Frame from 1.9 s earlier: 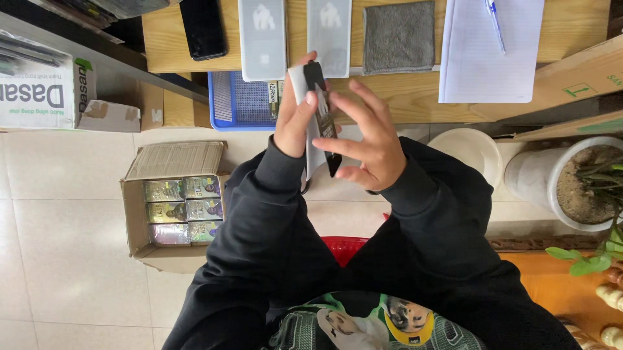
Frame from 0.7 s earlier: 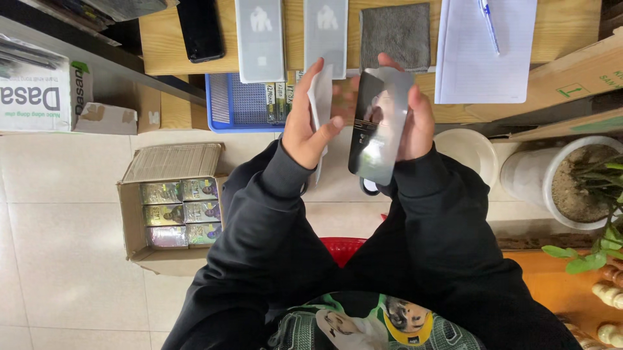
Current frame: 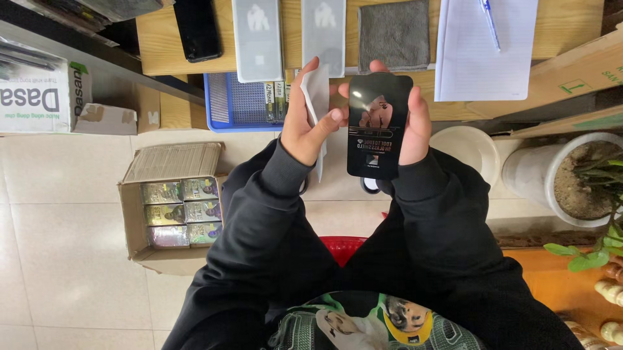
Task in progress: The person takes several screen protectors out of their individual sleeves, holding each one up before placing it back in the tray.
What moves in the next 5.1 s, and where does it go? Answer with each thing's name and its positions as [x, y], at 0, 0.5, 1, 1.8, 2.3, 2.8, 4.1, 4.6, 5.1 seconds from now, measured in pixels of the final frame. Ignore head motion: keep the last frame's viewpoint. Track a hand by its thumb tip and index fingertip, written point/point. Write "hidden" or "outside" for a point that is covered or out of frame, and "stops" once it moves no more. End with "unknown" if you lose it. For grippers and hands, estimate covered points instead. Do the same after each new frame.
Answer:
black glass screen protector: [378, 125] [377, 125] [376, 125] [377, 128] [376, 129] [375, 123] [337, 111] stops
white translucent sleeve: [316, 112] [317, 112] [318, 113] [318, 114] [318, 114] [319, 115] [310, 138] stops
left hand: [339, 115]/[317, 68] [339, 113]/[319, 68] [338, 113]/[321, 69] [340, 116]/[322, 70] [339, 114]/[322, 71] [342, 115]/[319, 72] [309, 116]/[355, 102] stops
right hand: [417, 94]/[373, 71] [416, 88]/[373, 70] [417, 88]/[374, 70] [420, 97]/[374, 75] [419, 99]/[373, 75] [409, 98]/[380, 66] [370, 111]/[375, 73] stops

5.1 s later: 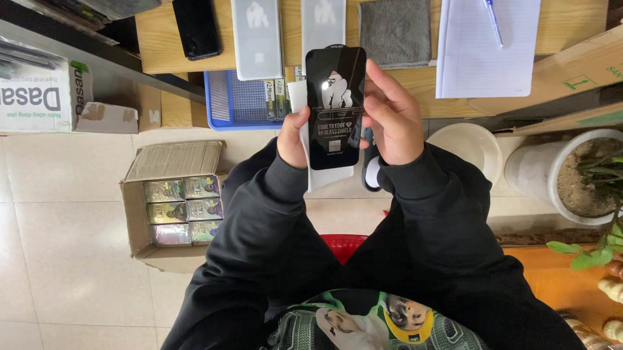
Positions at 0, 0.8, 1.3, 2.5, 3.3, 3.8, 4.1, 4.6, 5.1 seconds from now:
black glass screen protector: [335, 108] [337, 113] [338, 118] [338, 116] [365, 93] [429, 78] [431, 74] [375, 93] [352, 121]
white translucent sleeve: [310, 136] [309, 141] [310, 144] [307, 140] [353, 109] [342, 97] [338, 106] [346, 113] [351, 132]
left hand: [309, 111]/[353, 101] [305, 122]/[354, 102] [303, 128]/[349, 96] [304, 122]/[354, 97] [355, 129]/[364, 90] [337, 109]/[338, 103] [336, 113]/[341, 102] [352, 119]/[350, 112] [356, 119]/[354, 109]
right hand: [367, 105]/[371, 68] [372, 117]/[377, 77] [375, 127]/[382, 90] [373, 127]/[378, 89] [357, 109]/[382, 56] [478, 72]/[491, 33] [475, 67]/[483, 33] [398, 96]/[428, 42] [362, 117]/[358, 86]

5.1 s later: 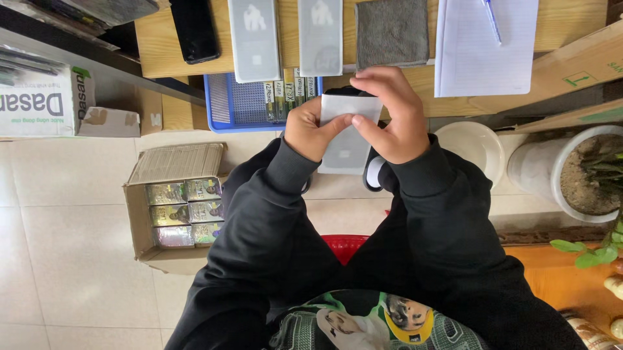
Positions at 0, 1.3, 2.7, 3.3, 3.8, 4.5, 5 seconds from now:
black glass screen protector: [349, 122] [307, 127] [357, 114] [295, 73] [311, 81] [299, 113] [323, 64]
white translucent sleeve: [348, 133] [307, 125] [357, 114] [295, 73] [311, 79] [299, 113] [323, 63]
left hand: [353, 120]/[351, 110] [247, 73]/[273, 81] [356, 120]/[347, 126] [292, 76]/[293, 87] [288, 78]/[296, 93] [260, 65]/[285, 74] [306, 92]/[296, 66]
right hand: [358, 117]/[354, 87] [320, 172]/[321, 172] [392, 77]/[380, 94] [330, 132]/[333, 140] [330, 130]/[334, 139] [331, 150]/[334, 158] [337, 114]/[335, 124]

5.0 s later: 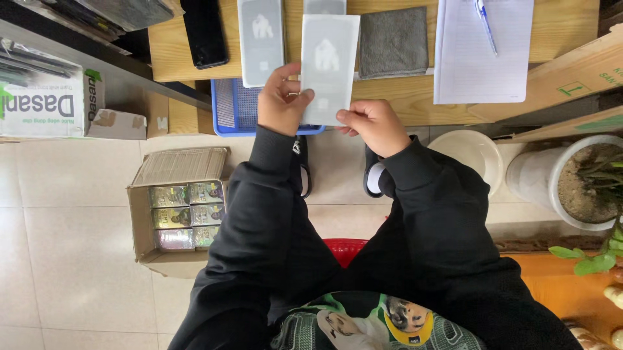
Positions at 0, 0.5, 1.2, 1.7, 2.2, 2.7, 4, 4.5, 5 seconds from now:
black glass screen protector: [327, 71] [260, 44] stops
white translucent sleeve: [327, 70] [260, 44] stops
black glass screen protector: [328, 34] [328, 34] [328, 34] [328, 34] [328, 34] [327, 39] [352, 83] hidden [298, 97]
white translucent sleeve: [324, 7] [324, 7] [324, 7] [324, 7] [324, 7] [329, 39] hidden hidden hidden
left hand: [310, 96]/[301, 73] [248, 66]/[248, 52] [271, 57]/[245, 45] [289, 66]/[249, 41] [320, 78]/[313, 85] [323, 79]/[330, 90] [285, 87]/[298, 86] [271, 89]/[309, 87] [286, 97]/[334, 66]
right hand: [340, 118]/[337, 128] [336, 124]/[332, 120] [333, 133]/[331, 126] [331, 141]/[330, 127] [336, 138]/[337, 136] [334, 142]/[336, 135] [343, 121]/[346, 141] [326, 150]/[332, 169] [324, 158]/[323, 170]

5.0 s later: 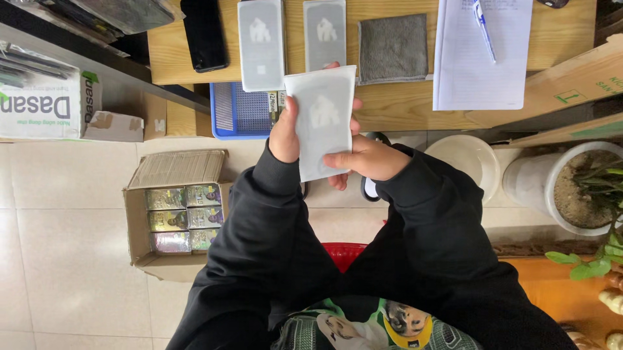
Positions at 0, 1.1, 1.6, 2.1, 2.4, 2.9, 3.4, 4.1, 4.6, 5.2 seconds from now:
black glass screen protector: [322, 122] [371, 142] [412, 108] [407, 107] [381, 130] [363, 150] [348, 144] [337, 137] [296, 115] [305, 118]
white translucent sleeve: [322, 122] [363, 162] [376, 185] [369, 188] [361, 196] [355, 174] [345, 156] [333, 142] [293, 118] [301, 121]
left hand: [288, 104]/[336, 72] [334, 125]/[395, 138] [366, 154]/[416, 169] [360, 143]/[416, 164] [348, 132]/[408, 150] [336, 117]/[393, 132] [321, 115]/[379, 122] [308, 102]/[345, 95] [257, 85]/[302, 59] [269, 85]/[314, 62]
right hand: [325, 163]/[324, 175] [411, 117]/[364, 89] [475, 77]/[433, 49] [470, 69]/[434, 45] [432, 84]/[395, 67] [409, 96]/[375, 81] [393, 115]/[373, 81] [350, 157]/[329, 116] [318, 194]/[292, 162] [328, 182]/[303, 146]

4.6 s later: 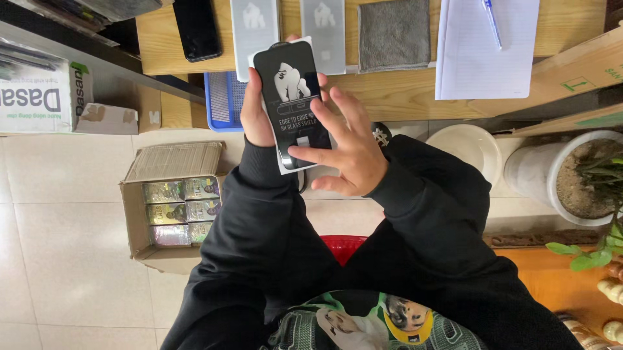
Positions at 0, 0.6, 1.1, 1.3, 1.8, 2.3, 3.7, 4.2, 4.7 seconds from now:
black glass screen protector: [293, 106] [302, 109] [336, 134] [318, 116] [311, 114] [338, 134] [341, 143] [340, 142] [331, 130]
white translucent sleeve: [290, 109] [298, 112] [330, 134] [313, 120] [307, 118] [331, 134] [334, 140] [333, 139] [328, 130]
left hand: [251, 74]/[299, 46] [264, 75]/[311, 50] [316, 95]/[355, 96] [287, 80]/[332, 58] [277, 77]/[322, 55] [315, 94]/[358, 99] [331, 105]/[363, 109] [326, 103]/[358, 94] [305, 98]/[355, 97]
right hand: [316, 189]/[290, 155] [326, 176]/[301, 139] [373, 127]/[360, 75] [341, 165]/[327, 110] [318, 176]/[294, 139] [364, 127]/[356, 74] [354, 150]/[335, 98] [345, 146]/[344, 87] [363, 125]/[360, 71]

